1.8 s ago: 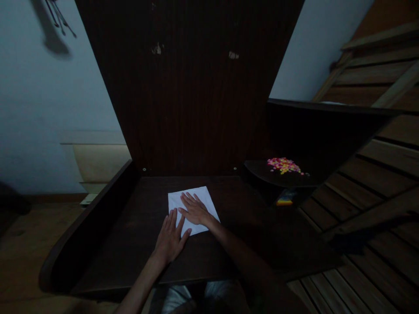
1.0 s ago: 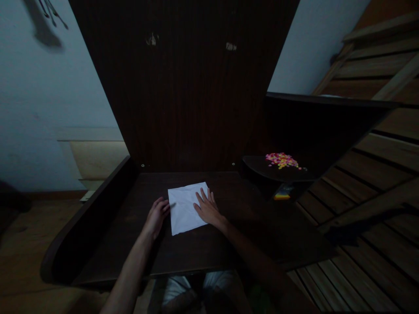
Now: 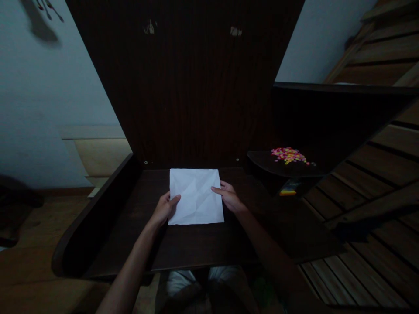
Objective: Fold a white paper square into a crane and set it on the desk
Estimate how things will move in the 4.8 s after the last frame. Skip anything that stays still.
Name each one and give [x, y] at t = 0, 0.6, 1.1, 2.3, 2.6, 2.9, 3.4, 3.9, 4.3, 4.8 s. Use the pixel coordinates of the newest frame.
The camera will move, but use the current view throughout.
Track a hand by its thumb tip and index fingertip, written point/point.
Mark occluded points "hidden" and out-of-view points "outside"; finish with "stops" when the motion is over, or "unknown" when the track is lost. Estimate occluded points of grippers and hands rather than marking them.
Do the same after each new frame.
stack of white paper squares: [195, 196] [194, 197] [194, 200] [161, 188] [155, 185] [154, 185] [154, 186] stops
right hand: [211, 188]/[211, 184] [212, 191]/[210, 188] [211, 191]/[210, 187] [206, 204]/[205, 206] stops

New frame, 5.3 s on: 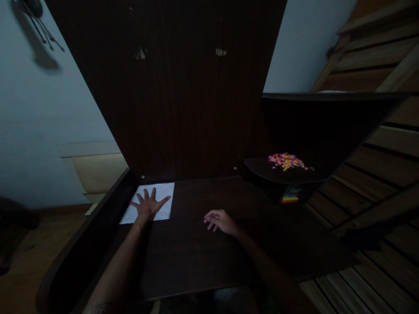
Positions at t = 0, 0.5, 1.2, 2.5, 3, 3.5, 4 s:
left hand: [168, 195]/[153, 188] [188, 206]/[187, 195] [199, 229]/[197, 208] unknown
right hand: [205, 217]/[205, 219] [214, 213]/[209, 210] [206, 222]/[205, 205] stops

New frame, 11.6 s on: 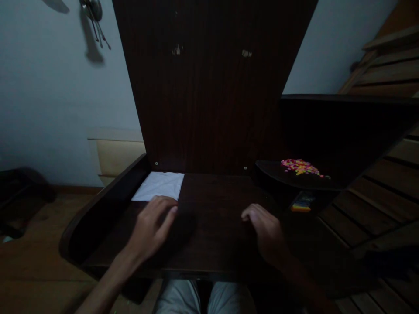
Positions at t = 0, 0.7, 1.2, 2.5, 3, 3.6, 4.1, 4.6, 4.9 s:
left hand: [173, 211]/[178, 205] [203, 216]/[203, 201] stops
right hand: [240, 217]/[234, 212] [208, 209]/[208, 198] [208, 218]/[207, 203] unknown

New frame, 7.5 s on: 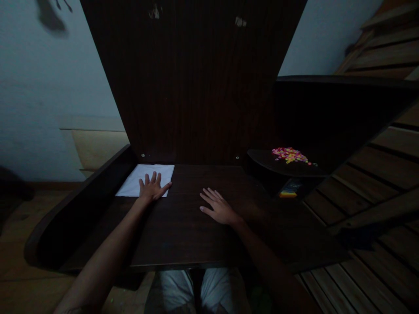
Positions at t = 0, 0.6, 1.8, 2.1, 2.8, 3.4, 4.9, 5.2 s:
single white paper square: hidden hidden [158, 176] [176, 167] [200, 197] [199, 195] [204, 202] [204, 200]
left hand: [170, 183]/[159, 174] [170, 182]/[160, 175] [167, 179]/[162, 179] [176, 167]/[177, 171] [183, 188]/[182, 183] [185, 189]/[182, 184] [198, 207]/[203, 197] [201, 206]/[203, 194]
right hand: [201, 209]/[199, 195] [200, 209]/[199, 195] [200, 209]/[199, 195] [202, 202]/[201, 192] [214, 191]/[216, 185] [213, 197]/[214, 192] [226, 188]/[217, 188] [206, 197]/[202, 189]

